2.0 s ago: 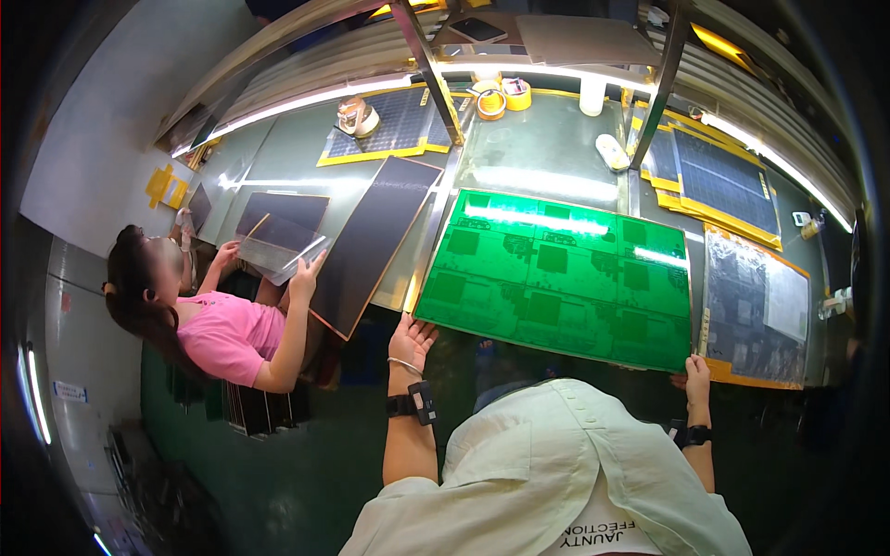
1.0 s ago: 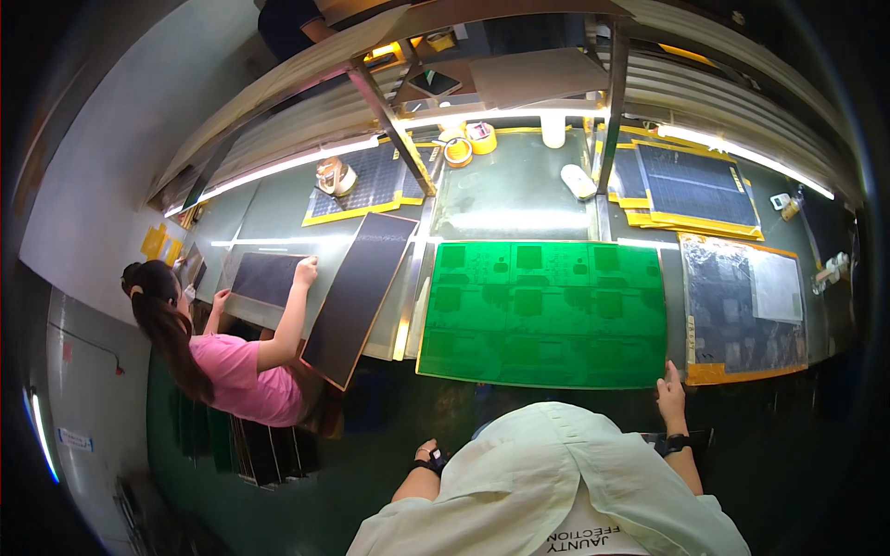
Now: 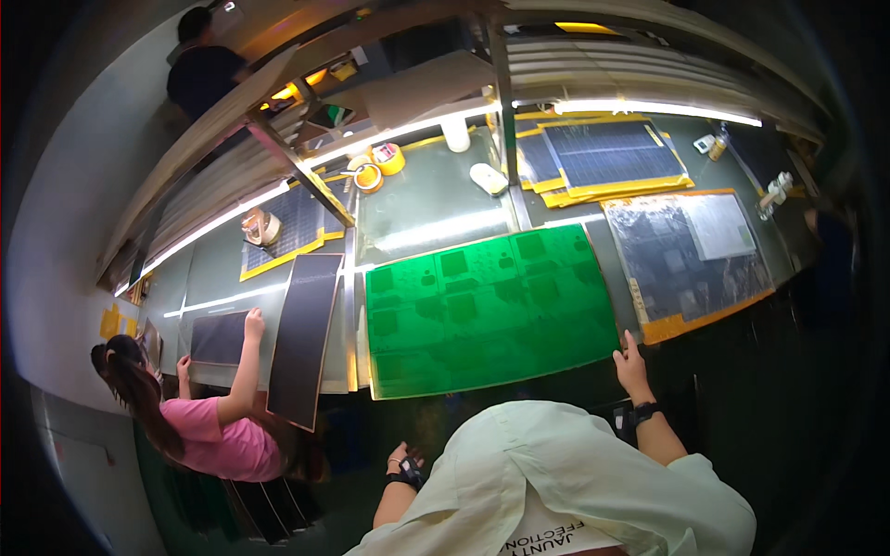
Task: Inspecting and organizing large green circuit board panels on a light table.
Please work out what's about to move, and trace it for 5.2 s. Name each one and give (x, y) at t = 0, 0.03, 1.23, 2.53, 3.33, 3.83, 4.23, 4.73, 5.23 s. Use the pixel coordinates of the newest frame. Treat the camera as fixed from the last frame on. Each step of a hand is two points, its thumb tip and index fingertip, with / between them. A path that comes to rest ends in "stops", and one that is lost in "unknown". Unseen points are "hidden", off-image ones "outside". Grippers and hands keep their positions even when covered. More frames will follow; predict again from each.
left hand: (400, 440)/(409, 442) (398, 440)/(408, 442) (359, 400)/(377, 397) (354, 397)/(370, 393) (368, 393)/(384, 391) (360, 392)/(375, 392) (358, 391)/(373, 392) (361, 394)/(372, 394) (371, 395)/(379, 396)
right hand: (619, 355)/(628, 333) (619, 356)/(628, 334) (630, 356)/(632, 333) (636, 348)/(635, 327) (636, 350)/(633, 330) (625, 353)/(624, 335) (634, 342)/(639, 333) (632, 334)/(639, 325) (638, 330)/(641, 322)

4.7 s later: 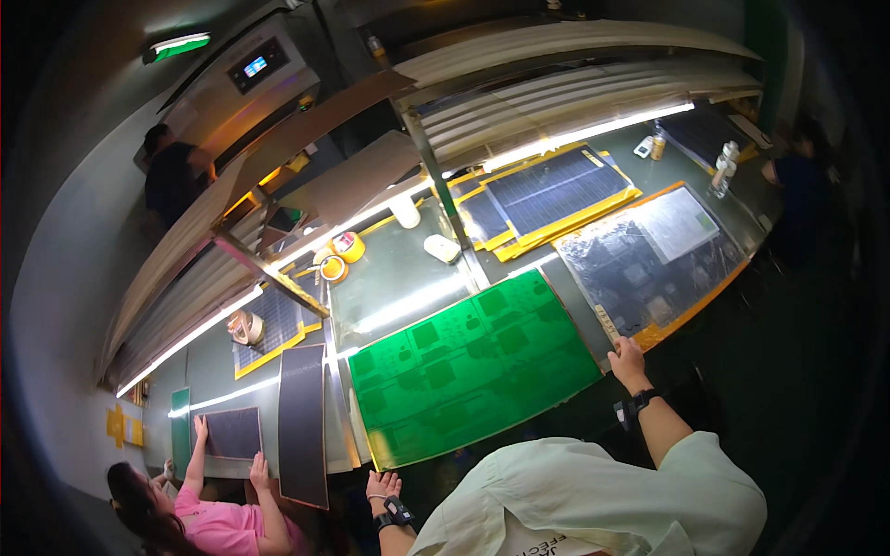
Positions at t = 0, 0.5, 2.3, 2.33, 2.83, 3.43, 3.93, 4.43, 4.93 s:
left hand: (368, 469)/(379, 468) (377, 468)/(385, 468) (395, 477)/(405, 475) (395, 477)/(404, 475) (395, 478)/(404, 475) (387, 460)/(384, 459) (387, 456)/(390, 453) (391, 454)/(389, 455) (395, 454)/(393, 456)
right hand: (611, 355)/(616, 345) (617, 349)/(619, 341) (624, 342)/(622, 331) (624, 342)/(622, 331) (624, 341)/(622, 332) (618, 339)/(619, 341) (613, 342)/(613, 347) (598, 333)/(600, 337) (601, 332)/(603, 336)

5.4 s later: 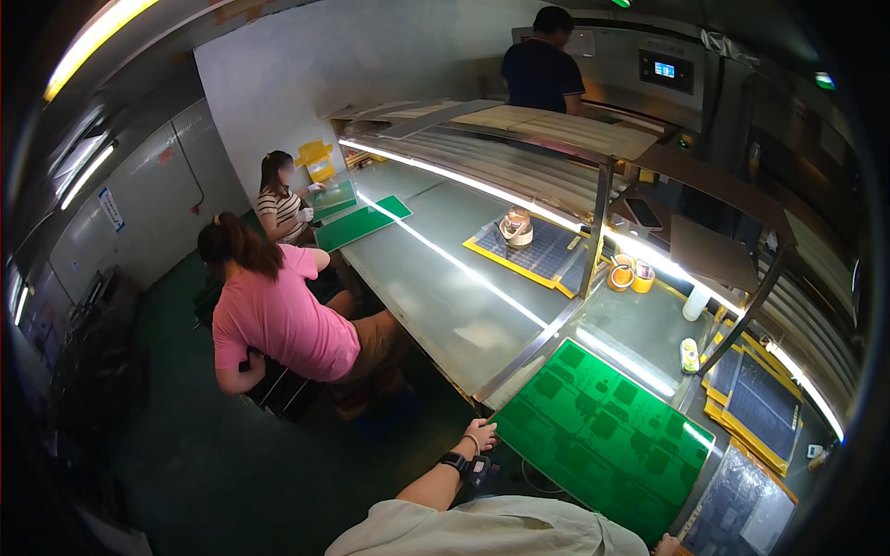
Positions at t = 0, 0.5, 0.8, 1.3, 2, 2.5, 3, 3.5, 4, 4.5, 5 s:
large green circuit board panel: hidden hidden hidden hidden (508, 165) (508, 172) (501, 221) (582, 364) (712, 554) hidden (741, 534)
transparent film with black circuit pattern: hidden hidden hidden hidden hidden hidden (510, 243) (563, 377) (682, 555) hidden (721, 548)
left hand: (496, 424)/(488, 422) (497, 424)/(489, 422) (498, 425)/(488, 422) (494, 425)/(487, 423) (465, 384)/(469, 389) (388, 427)/(394, 428) (404, 280)/(435, 284) (481, 389)/(496, 389) (612, 530)/(617, 540) (732, 540)/outside (679, 548)/outside
right hand: (664, 524)/(661, 528) (664, 525)/(661, 530) (665, 526)/(662, 532) (664, 536)/(662, 542) (681, 357)/(677, 361) (534, 203)/(531, 208) (587, 293)/(582, 288) (667, 421)/(665, 411) unknown

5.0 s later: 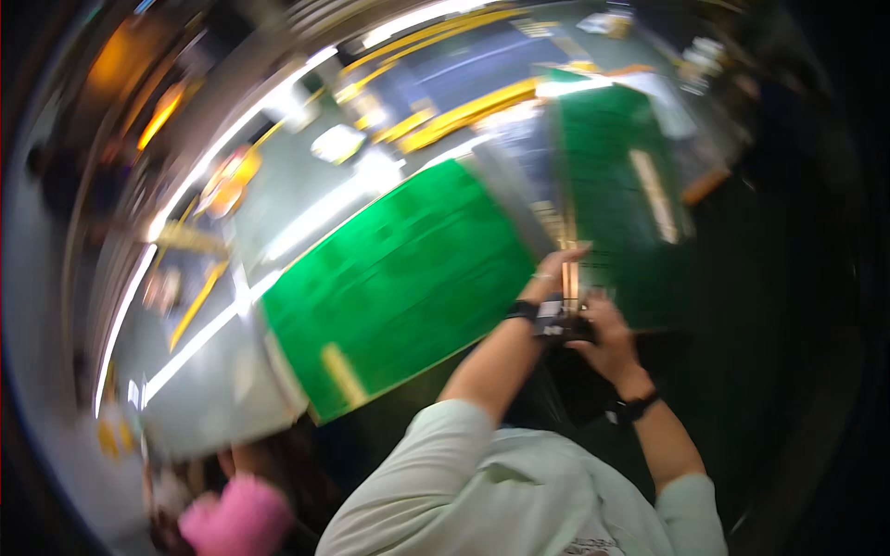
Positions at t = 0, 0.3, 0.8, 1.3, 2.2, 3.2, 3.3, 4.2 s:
large green circuit board panel: (619, 195) (595, 189) (623, 205) (639, 187) (608, 171) (631, 218) (634, 222) (624, 145)
transparent film with black circuit pattern: (619, 195) (605, 185) (631, 204) (643, 188) (611, 171) (628, 219) (630, 222) (624, 145)
left hand: (575, 244)/(583, 256) (606, 240)/(615, 242) (640, 288)/(640, 260) (631, 285)/(634, 257) (596, 271)/(597, 250) (539, 310)/(551, 287) (527, 304)/(541, 283) (527, 188)/(559, 210)
right hand: (570, 346)/(580, 315) (589, 345)/(592, 318) (612, 377)/(632, 342) (603, 370)/(621, 336) (592, 364)/(602, 321) (712, 324)/(705, 317) (720, 298)/(709, 293) (617, 190)/(616, 186)

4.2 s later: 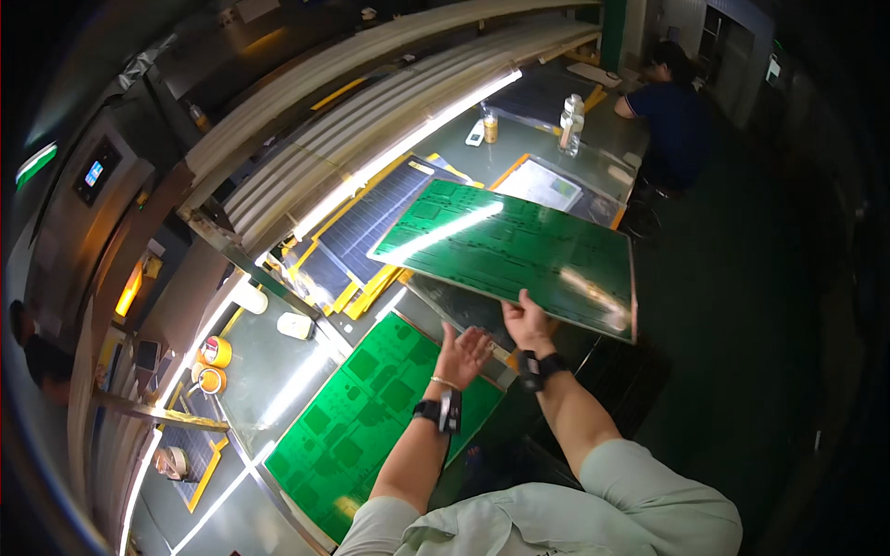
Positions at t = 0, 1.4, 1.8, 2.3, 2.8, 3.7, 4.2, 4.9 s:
large green circuit board panel: (517, 253) (478, 270) stops
transparent film with black circuit pattern: (517, 253) (478, 269) (468, 247) (491, 201) (478, 328) (387, 430) stops
left hand: (450, 326)/(485, 330) (447, 323)/(481, 328) (481, 328)/(459, 309) (482, 317)/(445, 290) (341, 340)/(378, 342) (267, 497)/(269, 496) (267, 492)/(269, 492) (268, 490)/(270, 490)
right hand: (525, 293)/(524, 290) (566, 332)/(565, 332) (565, 261)/(566, 264) (668, 256)/(666, 255) (614, 298)/(613, 275) (504, 387)/(510, 385) stops

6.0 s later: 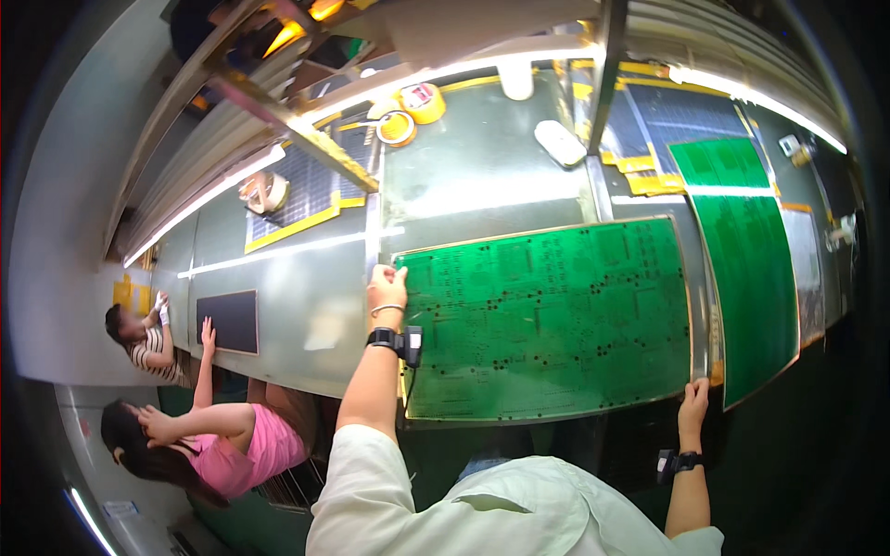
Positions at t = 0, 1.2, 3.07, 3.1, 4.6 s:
large green circuit board panel: (549, 325) (549, 325) (549, 325) (549, 325) (564, 302)
transparent film with black circuit pattern: (549, 328) (555, 320) (578, 318) stops
left hand: (403, 271)/(389, 269) (407, 268)/(401, 249) (388, 399)/(402, 404) (388, 399)/(401, 404) (283, 230)/(321, 239)
right hand: (691, 384)/(695, 389) (686, 385)/(676, 390) (701, 329)/(701, 309) (699, 309)/(699, 289) (710, 303)/(697, 292)

